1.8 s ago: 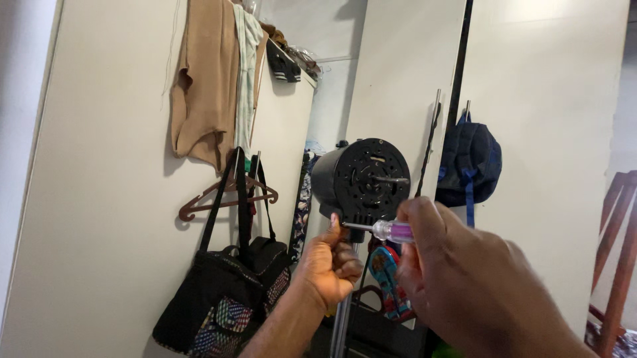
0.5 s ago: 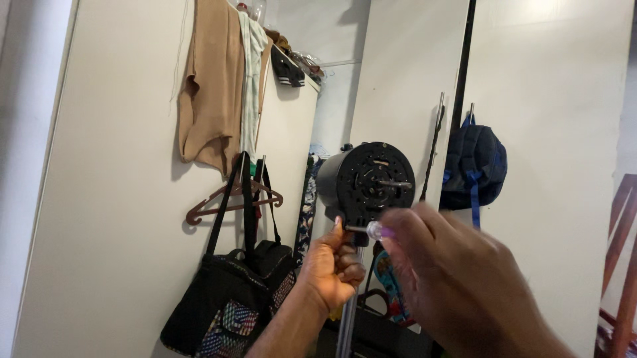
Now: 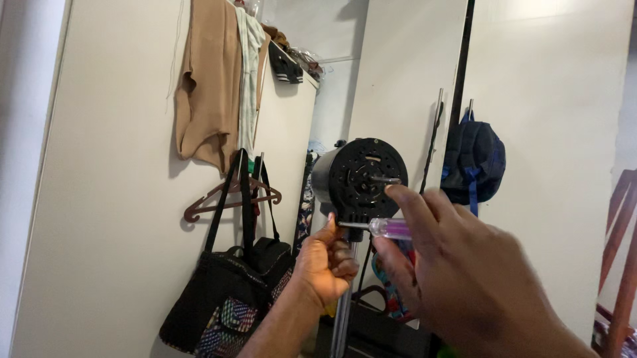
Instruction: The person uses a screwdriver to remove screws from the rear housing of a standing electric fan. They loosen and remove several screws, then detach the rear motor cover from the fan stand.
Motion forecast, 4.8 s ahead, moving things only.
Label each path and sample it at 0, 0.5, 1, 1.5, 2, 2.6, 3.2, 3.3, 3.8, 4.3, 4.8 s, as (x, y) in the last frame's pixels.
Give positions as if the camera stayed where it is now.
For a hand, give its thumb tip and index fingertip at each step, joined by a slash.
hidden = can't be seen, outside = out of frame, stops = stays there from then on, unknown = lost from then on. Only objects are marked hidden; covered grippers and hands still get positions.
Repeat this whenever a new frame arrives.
purple-handled screwdriver: (384, 228) (378, 229) (384, 230) (377, 233) (383, 231) (391, 236) (378, 241) (391, 237) (403, 247) (394, 244) (444, 240)
right hand: (390, 242)/(396, 204) (394, 242)/(408, 238) (385, 238)/(402, 205) (377, 239)/(390, 225) (400, 241)/(416, 248) (396, 245)/(413, 228) (374, 251)/(385, 225) (379, 240)/(395, 234) (400, 246)/(417, 238) (383, 243)/(407, 241) (430, 240)/(440, 236)

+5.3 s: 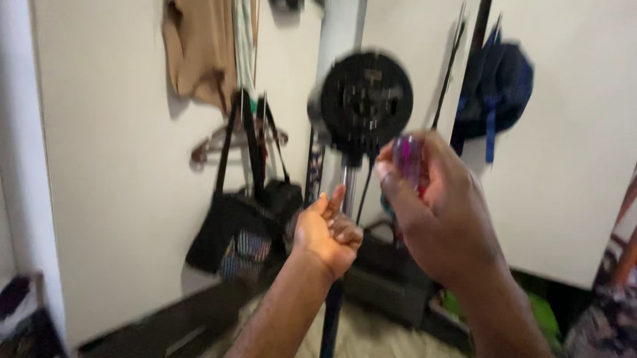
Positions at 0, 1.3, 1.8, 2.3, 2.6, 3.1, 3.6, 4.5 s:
purple-handled screwdriver: (407, 161) outside outside outside outside (431, 205) (428, 166) (416, 163)
black standing fan without blades: (362, 101) (362, 101) (362, 101) (362, 101) (362, 101) (362, 101) (362, 101) (365, 82)
left hand: (322, 193)/(339, 191) outside outside outside outside (354, 201)/(368, 204) (378, 177)/(386, 172) (366, 135)/(358, 161)
right hand: (383, 166)/(390, 157) outside outside outside outside (397, 204)/(398, 196) (401, 158)/(401, 161) (392, 152)/(382, 150)

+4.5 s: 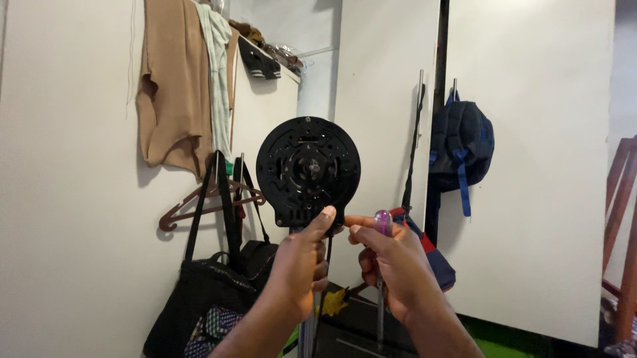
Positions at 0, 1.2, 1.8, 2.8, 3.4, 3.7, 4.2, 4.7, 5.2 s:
purple-handled screwdriver: (383, 237) (367, 237) (364, 241) (363, 241) (372, 242) (385, 252) (378, 237) (358, 230) (373, 231)
black standing fan without blades: (310, 168) (307, 165) (300, 164) (295, 165) (310, 168) (317, 168) (325, 168) stops
left hand: (328, 210)/(321, 239) (314, 210)/(324, 241) (315, 215)/(315, 227) (311, 210)/(297, 243) (321, 215)/(324, 237) (325, 215)/(325, 240) (329, 218)/(322, 249) (331, 217)/(329, 245) (329, 227)/(331, 239)
right hand: (357, 226)/(348, 222) (343, 229)/(344, 223) (336, 229)/(338, 223) (333, 230)/(336, 227) (345, 228)/(344, 223) (354, 236)/(353, 236) (352, 229)/(354, 224) (343, 224)/(346, 220) (347, 228)/(350, 223)

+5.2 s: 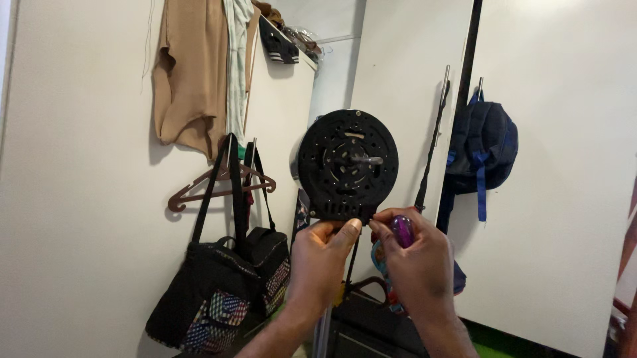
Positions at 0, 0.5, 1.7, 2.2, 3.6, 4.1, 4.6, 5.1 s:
purple-handled screwdriver: (402, 233) (368, 246) (379, 234) (374, 235) (387, 248) (389, 248) (418, 245) (430, 241)
black standing fan without blades: (346, 161) (337, 161) (324, 159) (328, 157) (342, 161) (338, 166) (339, 158) (339, 158)
left hand: (355, 224)/(355, 237) (336, 220)/(337, 237) (361, 228)/(359, 177) (361, 236)/(363, 179) (369, 182)/(345, 130) (370, 183)/(346, 127) (371, 258)/(328, 205) (334, 225)/(372, 224)
right hand: (375, 227)/(377, 223) (370, 202)/(366, 213) (365, 212)/(354, 193) (363, 213)/(351, 200) (364, 234)/(354, 230) (366, 236)/(354, 228) (390, 224)/(381, 208) (394, 225)/(389, 216)

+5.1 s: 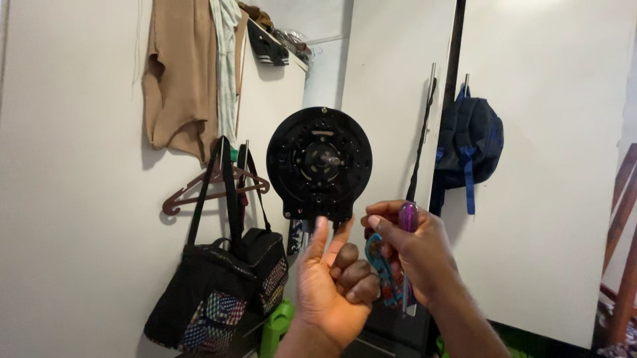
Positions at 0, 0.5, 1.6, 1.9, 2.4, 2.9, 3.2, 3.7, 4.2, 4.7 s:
purple-handled screwdriver: (408, 234) (394, 221) (380, 211) (387, 215) (392, 214) (385, 199) (390, 202) (361, 230) (391, 214) (380, 234)
left hand: (318, 222)/(355, 220) (303, 211)/(355, 212) (312, 207)/(358, 212) (325, 225)/(342, 231) (347, 226)/(324, 223) (339, 223)/(347, 242) (323, 213)/(320, 239) (328, 206)/(341, 233) (329, 210)/(343, 233) (325, 210)/(316, 255)
right hand: (374, 220)/(371, 211) (359, 219)/(358, 213) (349, 211)/(357, 209) (350, 215)/(359, 211) (354, 214)/(362, 205) (349, 216)/(357, 206) (351, 213)/(358, 204) (347, 224)/(346, 209) (358, 210)/(365, 215) (346, 222)/(346, 210)

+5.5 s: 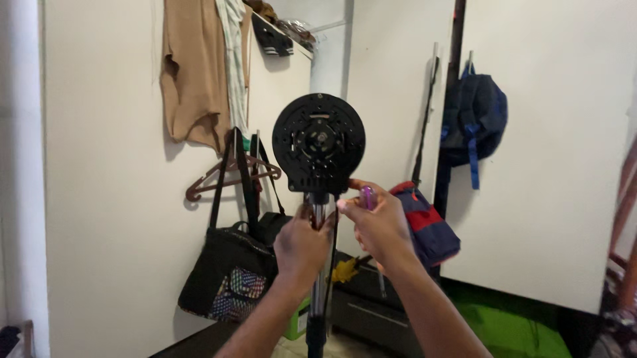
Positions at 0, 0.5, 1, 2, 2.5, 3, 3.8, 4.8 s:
purple-handled screwdriver: (369, 207) (377, 211) (378, 202) (363, 208) (364, 206) (356, 203) (359, 190) (352, 199)
black standing fan without blades: (318, 140) (332, 142) (325, 142) (318, 140) (318, 142) (314, 140) (317, 138) (310, 136)
left hand: (329, 220)/(315, 221) (343, 222)/(343, 225) (342, 224)/(337, 226) (310, 179)/(304, 189) (311, 179)/(287, 175) (324, 174)/(287, 182) (324, 165)/(301, 185) (312, 174)/(290, 187)
right hand: (340, 203)/(349, 184) (350, 212)/(362, 184) (351, 201)/(353, 183) (345, 190)/(346, 183) (341, 186)/(352, 174) (333, 193)/(336, 185) (338, 184)/(359, 161) (333, 185)/(337, 173)

